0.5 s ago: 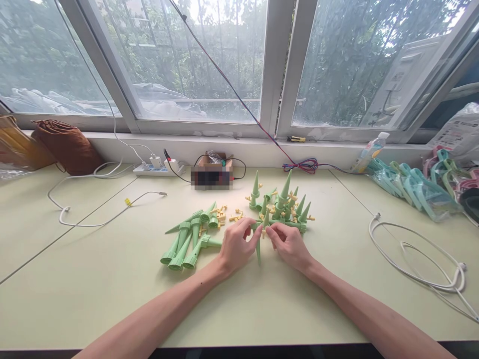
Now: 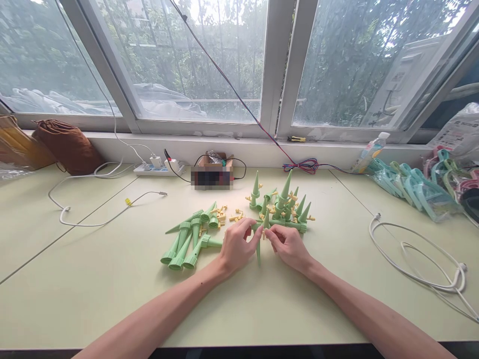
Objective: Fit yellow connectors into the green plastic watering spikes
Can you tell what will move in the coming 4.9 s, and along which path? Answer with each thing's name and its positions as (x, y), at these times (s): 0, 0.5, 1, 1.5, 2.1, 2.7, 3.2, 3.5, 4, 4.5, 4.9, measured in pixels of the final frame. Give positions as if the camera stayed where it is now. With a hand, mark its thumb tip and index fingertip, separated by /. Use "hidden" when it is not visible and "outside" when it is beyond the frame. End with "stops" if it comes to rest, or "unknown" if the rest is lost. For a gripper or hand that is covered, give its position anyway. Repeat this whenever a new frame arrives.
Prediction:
right hand: (266, 230)/(272, 245) (265, 233)/(267, 237) (267, 229)/(272, 245) (265, 233)/(268, 239) (267, 231)/(275, 248) (265, 234)/(268, 237) (267, 232)/(272, 244) (267, 231)/(273, 246) (266, 231)/(269, 242) (268, 229)/(269, 235) (269, 229)/(271, 237)

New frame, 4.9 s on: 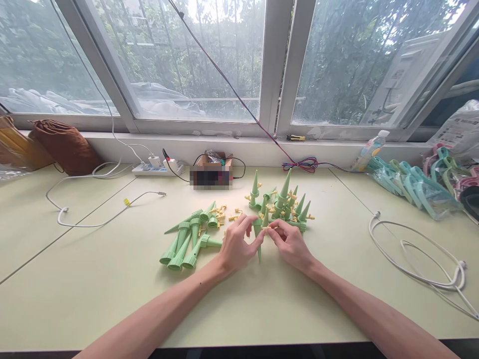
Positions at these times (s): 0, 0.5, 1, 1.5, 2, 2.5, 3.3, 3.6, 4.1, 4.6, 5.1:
green plastic watering spike: (258, 235) (259, 236) (258, 236) (259, 234) (260, 233) (263, 233) (247, 216) (243, 204) (262, 184) (266, 192) (265, 197)
small yellow connector: (266, 230) (266, 230) (267, 231) (267, 231) (268, 231) (272, 227) (255, 217) (249, 204) (267, 183) hidden hidden
left hand: (262, 231)/(260, 221) (263, 231)/(261, 222) (264, 233)/(263, 222) (265, 234)/(265, 223) (266, 235)/(265, 223) (257, 229)/(266, 217) (251, 219)/(249, 226) (249, 206)/(245, 211) (270, 184)/(262, 191) (271, 194)/(262, 201) (264, 198)/(260, 197)
right hand: (268, 228)/(270, 236) (267, 227)/(271, 238) (268, 225)/(272, 238) (268, 224)/(273, 239) (268, 225)/(277, 240) (272, 218)/(278, 236) (264, 234)/(277, 252) (263, 233)/(276, 250) (262, 233)/(277, 248) stops

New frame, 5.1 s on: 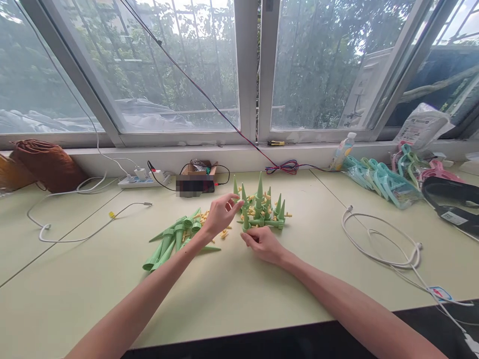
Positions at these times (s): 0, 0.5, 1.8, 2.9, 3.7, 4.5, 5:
green plastic watering spike: (205, 248) (205, 248) (218, 213) (230, 256) (225, 240) (222, 229) (227, 232)
small yellow connector: hidden hidden hidden hidden hidden (241, 227) (234, 234)
left hand: (244, 202)/(241, 201) (208, 227)/(206, 231) (220, 209)/(217, 212) (232, 258)/(229, 262) (224, 239)/(226, 240) (222, 219)/(221, 229) (226, 223)/(224, 232)
right hand: (243, 234)/(257, 246) (242, 240)/(256, 248) (241, 241)/(255, 250) (223, 251)/(218, 251) (240, 245)/(232, 246) (245, 230)/(238, 228) (241, 237)/(234, 233)

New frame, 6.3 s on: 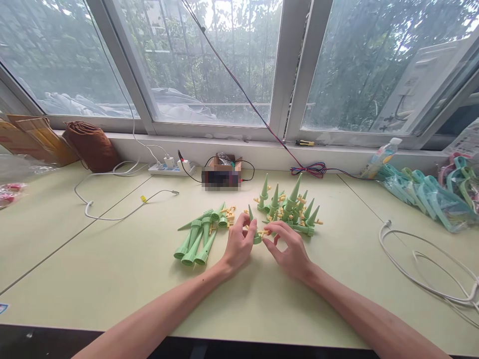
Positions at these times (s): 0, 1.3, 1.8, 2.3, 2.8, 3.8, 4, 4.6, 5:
green plastic watering spike: (254, 228) (264, 230) (259, 227) (259, 228) (259, 228) (261, 229) (263, 229) (265, 225) (266, 231)
small yellow connector: (265, 232) (271, 229) (268, 228) (267, 231) (268, 232) (269, 233) (270, 233) (274, 227) (273, 227)
left hand: (258, 220)/(252, 229) (265, 233)/(264, 232) (262, 220)/(259, 224) (263, 221)/(259, 225) (263, 224)/(259, 224) (264, 229)/(262, 227) (264, 231)/(264, 230) (260, 225)/(260, 220) (264, 224)/(260, 246)
right hand: (267, 239)/(263, 232) (272, 229)/(273, 226) (269, 235)/(266, 225) (269, 235)/(265, 232) (269, 236)/(266, 236) (269, 231)/(269, 239) (269, 231)/(270, 240) (274, 226)/(274, 232) (275, 227)/(271, 230)

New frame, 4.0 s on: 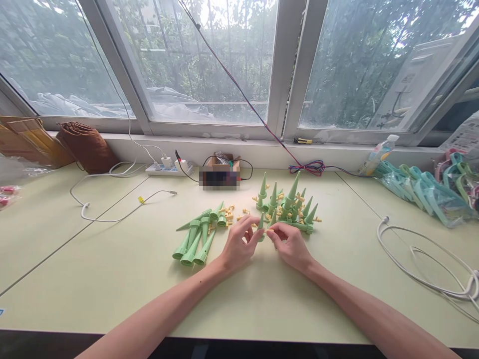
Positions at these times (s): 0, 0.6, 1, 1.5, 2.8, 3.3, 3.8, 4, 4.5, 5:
green plastic watering spike: (261, 228) (264, 224) (265, 230) (266, 235) (268, 221) (262, 232) (263, 224) (264, 225) (265, 224) (265, 233)
small yellow connector: (269, 231) (273, 226) (271, 226) (272, 227) (277, 225) (271, 229) stops
left hand: (262, 230)/(263, 228) (258, 224)/(259, 218) (262, 223)/(259, 245) (266, 231)/(259, 242) (258, 219)/(258, 231) (260, 221)/(261, 244) (264, 229)/(262, 235) (263, 230)/(267, 234) (262, 228)/(267, 220) (265, 227)/(258, 240)
right hand: (268, 230)/(269, 238) (273, 225)/(272, 230) (274, 226)/(270, 229) (273, 226)/(272, 233) (277, 224)/(275, 229) (271, 229)/(267, 234) (272, 228)/(271, 235) (271, 228)/(271, 236) (273, 226)/(272, 233) (273, 227)/(270, 229)

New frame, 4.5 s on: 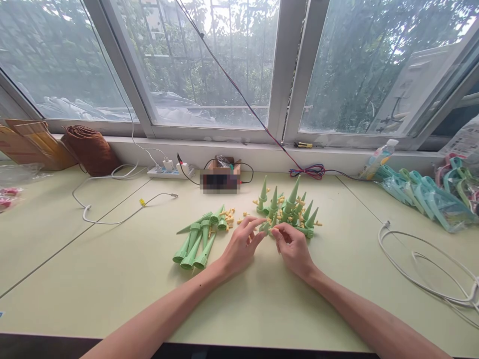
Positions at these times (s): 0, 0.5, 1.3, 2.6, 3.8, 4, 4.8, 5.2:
green plastic watering spike: (266, 227) (266, 236) (266, 237) (263, 228) stops
left hand: (263, 231)/(268, 224) (266, 231)/(259, 244) (268, 239)/(258, 238) (264, 233)/(264, 230) (263, 228)/(258, 242) (264, 231)/(263, 237) (265, 237)/(267, 232) (265, 238)/(267, 232)

